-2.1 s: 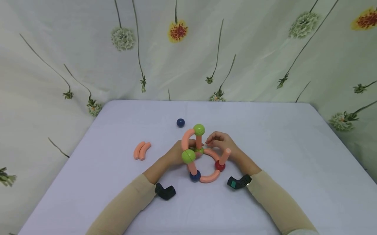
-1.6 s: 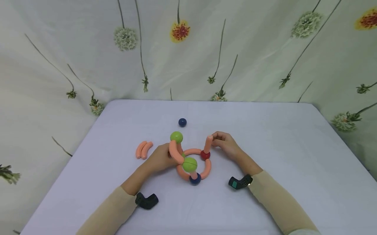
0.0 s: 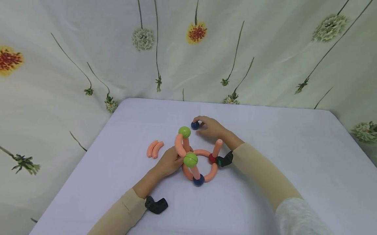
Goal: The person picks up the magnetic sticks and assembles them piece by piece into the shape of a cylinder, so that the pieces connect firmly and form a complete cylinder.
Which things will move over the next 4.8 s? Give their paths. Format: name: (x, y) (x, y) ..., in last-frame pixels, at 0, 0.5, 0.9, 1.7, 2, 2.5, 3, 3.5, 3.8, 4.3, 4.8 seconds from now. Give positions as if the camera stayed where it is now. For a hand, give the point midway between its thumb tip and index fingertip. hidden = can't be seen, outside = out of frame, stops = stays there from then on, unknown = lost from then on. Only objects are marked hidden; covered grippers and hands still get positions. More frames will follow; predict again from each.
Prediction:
magnetic stick-and-ball structure: (197, 157) (197, 157) (197, 157) (197, 157) (198, 157) (199, 157) (199, 156) (199, 157) (200, 156) (208, 151) (214, 151)
dark blue magnetic ball: (195, 125) (205, 131) (219, 126) (223, 136) (222, 136) (217, 136) (217, 136) (217, 136) (217, 133) (214, 124) (212, 123)
left hand: (183, 153) (183, 152) (184, 153) (184, 153) (184, 148) (185, 150) (185, 151) (185, 152) (184, 154) (188, 160) (188, 162)
right hand: (188, 127) (196, 130) (210, 125) (211, 141) (210, 146) (207, 146) (206, 151) (204, 157) (205, 153) (209, 144) (209, 145)

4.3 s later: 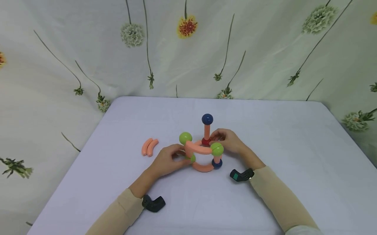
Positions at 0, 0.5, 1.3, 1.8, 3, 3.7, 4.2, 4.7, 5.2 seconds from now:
curved pink magnetic stick: (151, 146) (151, 146) (157, 146) (171, 146) (194, 125) stops
left hand: (183, 157) (183, 159) (150, 146) (167, 142) (191, 122) (191, 122) (191, 120) (187, 121) (199, 137)

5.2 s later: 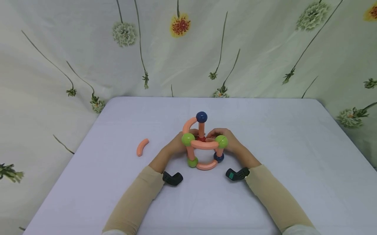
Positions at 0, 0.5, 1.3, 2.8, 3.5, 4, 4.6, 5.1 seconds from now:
dark blue magnetic ball: (201, 117) (188, 117) (179, 129) (191, 145) stops
curved pink magnetic stick: (188, 125) (181, 128) (184, 145) (208, 154) stops
curved pink magnetic stick: (141, 146) (141, 146) (141, 146) (141, 146) (141, 146) (144, 144) (158, 139) (187, 128)
left hand: (194, 137) (186, 138) (180, 150) (190, 163) (191, 163) (140, 141) (154, 137) (183, 128)
right hand: (200, 139) (209, 129) (208, 126) (212, 123) stops

